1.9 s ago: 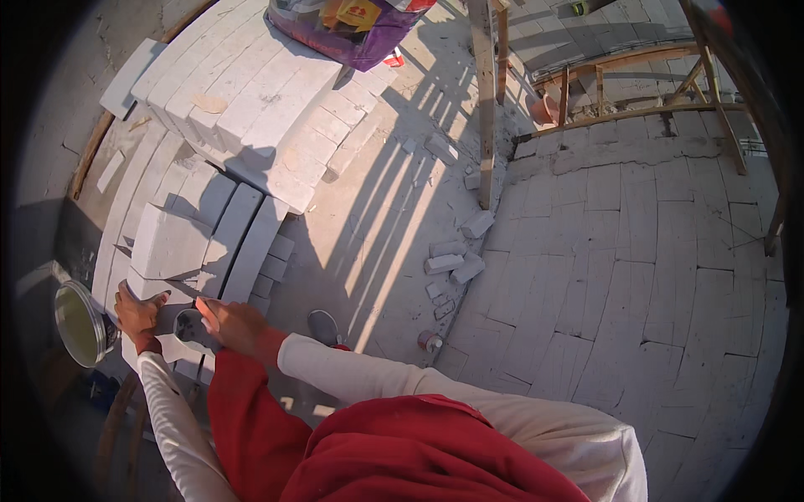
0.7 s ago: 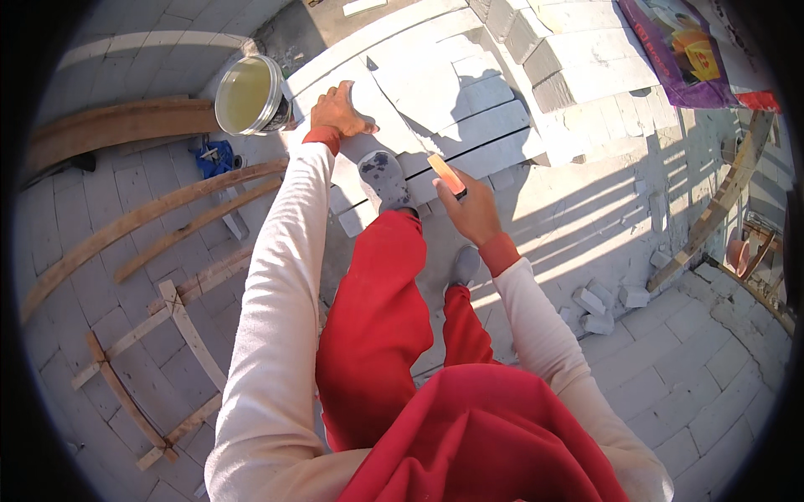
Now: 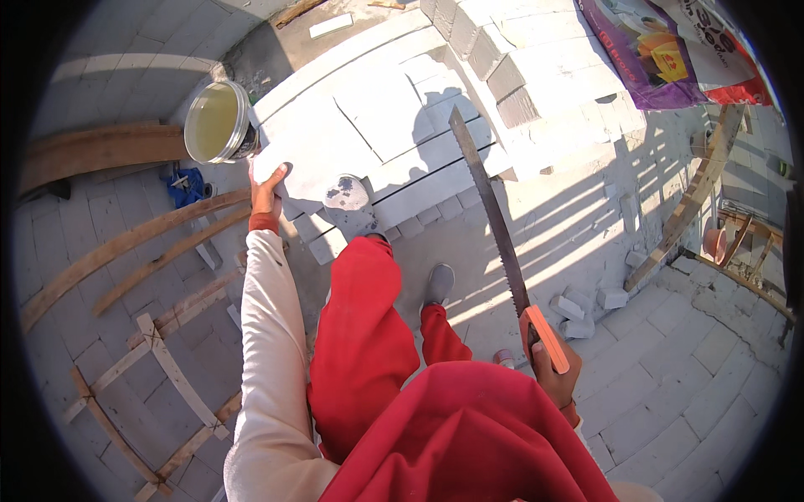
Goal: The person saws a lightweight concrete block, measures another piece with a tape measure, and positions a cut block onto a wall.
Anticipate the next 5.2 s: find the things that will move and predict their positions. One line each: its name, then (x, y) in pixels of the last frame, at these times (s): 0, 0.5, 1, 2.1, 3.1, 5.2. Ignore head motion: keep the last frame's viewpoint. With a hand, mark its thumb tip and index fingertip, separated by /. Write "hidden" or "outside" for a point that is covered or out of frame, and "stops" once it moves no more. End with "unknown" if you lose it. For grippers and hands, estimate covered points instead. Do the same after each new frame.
hand saw with orange handle: (502, 238) (510, 234) (406, 88) (407, 60) stops
square white concrete block: (312, 151) (303, 149) (319, 232) (749, 391) hidden hidden
left hand: (287, 168)/(268, 154) (269, 136)/(256, 157) (278, 253)/(284, 243) (762, 377)/(761, 330) unknown
right hand: (539, 345)/(538, 327) (543, 336)/(537, 323) (441, 165)/(447, 134) (643, 481)/(653, 445) (622, 463)/(621, 454) (577, 423)/(572, 415)

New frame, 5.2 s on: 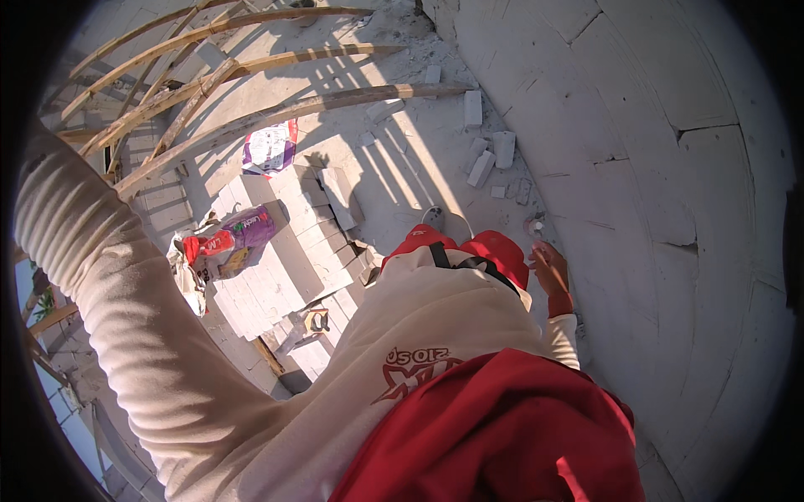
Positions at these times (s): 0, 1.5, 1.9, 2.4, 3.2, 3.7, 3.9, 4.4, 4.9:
small white concrete block piece: (312, 353) (312, 353) (312, 353) (312, 353) (370, 353) (503, 268) (509, 204) (492, 171) (492, 171)
right hand: (533, 248)/(532, 242) (464, 249)/(466, 248) (428, 306)/(422, 295) (361, 349)/(334, 333) (380, 381)/(367, 352) (486, 300)/(507, 281) (493, 251)/(519, 240) (438, 351)/(443, 345) (460, 343)/(459, 339)

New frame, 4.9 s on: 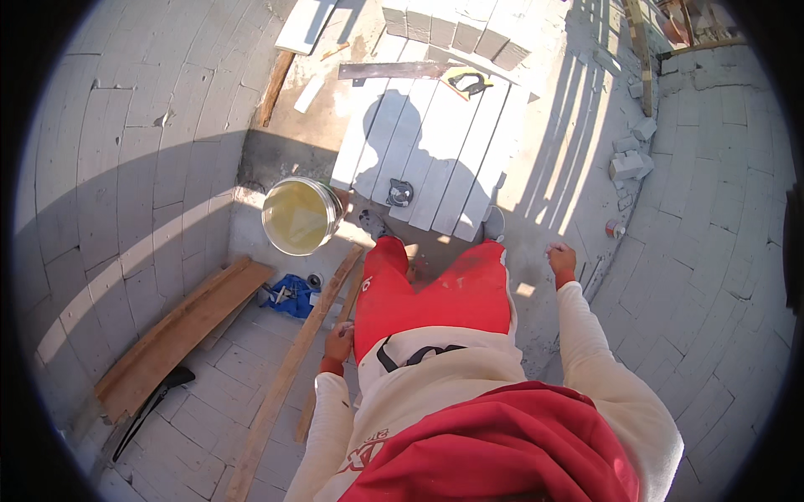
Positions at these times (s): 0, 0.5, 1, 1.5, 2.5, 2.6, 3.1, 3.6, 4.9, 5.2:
long white concrete block: (305, 24) (305, 24) (305, 24) (305, 24) (305, 24) (305, 24) (290, 40) (280, 36) (446, 184) (447, 170)
left hand: (352, 327)/(352, 325) (290, 294)/(293, 289) (304, 325)/(304, 323) (276, 308)/(273, 302) (270, 96)/(262, 87) (254, 68)/(241, 60) (275, 63)/(261, 64) (266, 56)/(258, 49) (421, 143)/(415, 136) (428, 129)/(419, 120)
right hand: (549, 248)/(548, 244) (431, 262)/(429, 256) (465, 235)/(462, 235) (463, 244)/(459, 241) (367, 196)/(370, 197) (326, 180)/(331, 184) (324, 171)/(329, 178) (333, 160)/(338, 164) (501, 219)/(498, 230) (490, 206)/(493, 224)

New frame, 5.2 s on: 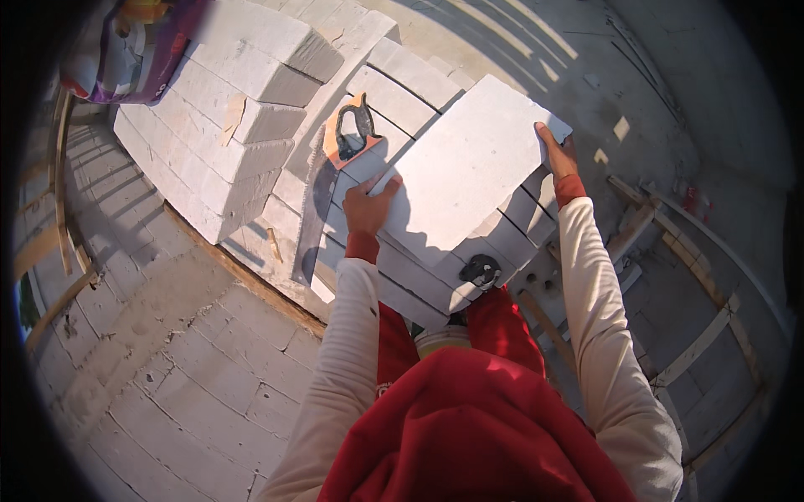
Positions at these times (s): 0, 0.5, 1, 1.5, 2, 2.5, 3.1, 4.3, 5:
black tape measure with green tape: (480, 271) (479, 268) (429, 332) (413, 308) (397, 279) (396, 274) (399, 275) (436, 317) (369, 239)
left hand: (397, 177)/(377, 177) (400, 260)/(389, 249) (414, 284)/(449, 286) (424, 291)/(431, 266) (417, 265)/(417, 260) (417, 256)/(419, 255) (420, 264)/(422, 258) (452, 298)/(453, 297) (388, 219)/(389, 221)
right hand: (536, 124)/(554, 123) (478, 287)/(483, 252) (447, 346)/(429, 310) (429, 285)/(431, 284) (482, 188)/(491, 183) (500, 179)/(508, 177) (499, 180)/(507, 177) (528, 232)/(533, 232) (472, 135)/(476, 132)

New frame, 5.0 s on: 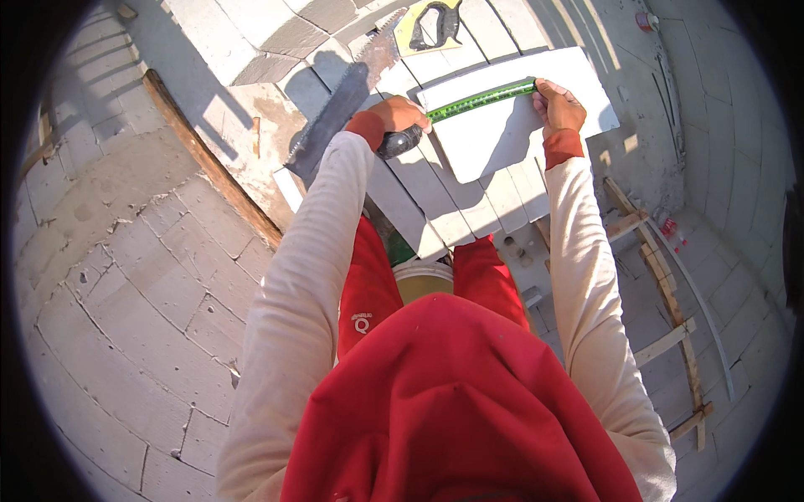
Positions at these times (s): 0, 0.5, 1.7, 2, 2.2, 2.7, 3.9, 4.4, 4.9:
hand saw with orange handle: (359, 79) (359, 79) (359, 79) (362, 82) (355, 78) (575, 179) (573, 145) (541, 137) (544, 128)
long white concrete block: (518, 113) (518, 113) (518, 113) (518, 113) (518, 113) (518, 113) (552, 116) (568, 123) (568, 123)
black tape measure with green tape: (400, 141) (398, 142) (373, 210) (369, 186) (367, 170) (367, 170) (367, 170) hidden hidden
left hand: (426, 126)/(422, 130) (423, 125)/(419, 130) (402, 192)/(373, 170) (407, 164)/(394, 145) (420, 172)/(413, 153) (460, 228)/(457, 206) (471, 113)/(431, 70) (522, 53)/(487, 38) (523, 51)/(492, 33)
right hand: (539, 81)/(541, 81) (536, 82)/(539, 82) (426, 60)/(431, 47) (438, 53)/(435, 35) (434, 48)/(433, 32) (621, 286)/(626, 281) (566, 232)/(570, 230) (536, 205)/(544, 205) (536, 193)/(545, 194)

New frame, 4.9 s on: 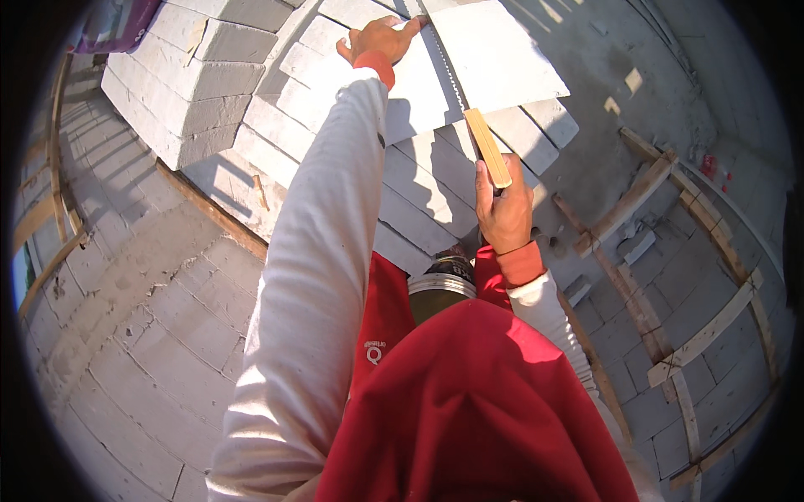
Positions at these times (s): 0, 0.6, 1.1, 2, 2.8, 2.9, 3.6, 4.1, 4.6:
hand saw with orange handle: (456, 90) (475, 146) (473, 147) (459, 142) (458, 124) (463, 124) (471, 118) (464, 126) (495, 158)
left hand: (423, 24)/(395, 24) (418, 25)/(391, 23) (425, 29)/(398, 27) (407, 26)/(380, 26) (413, 65)/(381, 26) (418, 82)/(387, 31) (400, 128)/(397, 49) (394, 126)/(392, 46) (389, 123)/(391, 40)
right hand: (478, 168)/(491, 165) (497, 246)/(507, 248) (494, 243)/(504, 242) (485, 233)/(493, 233) (490, 217)/(499, 224) (492, 218)/(501, 224) (503, 226)/(516, 229) (504, 238)/(517, 239) (521, 277)/(534, 268)

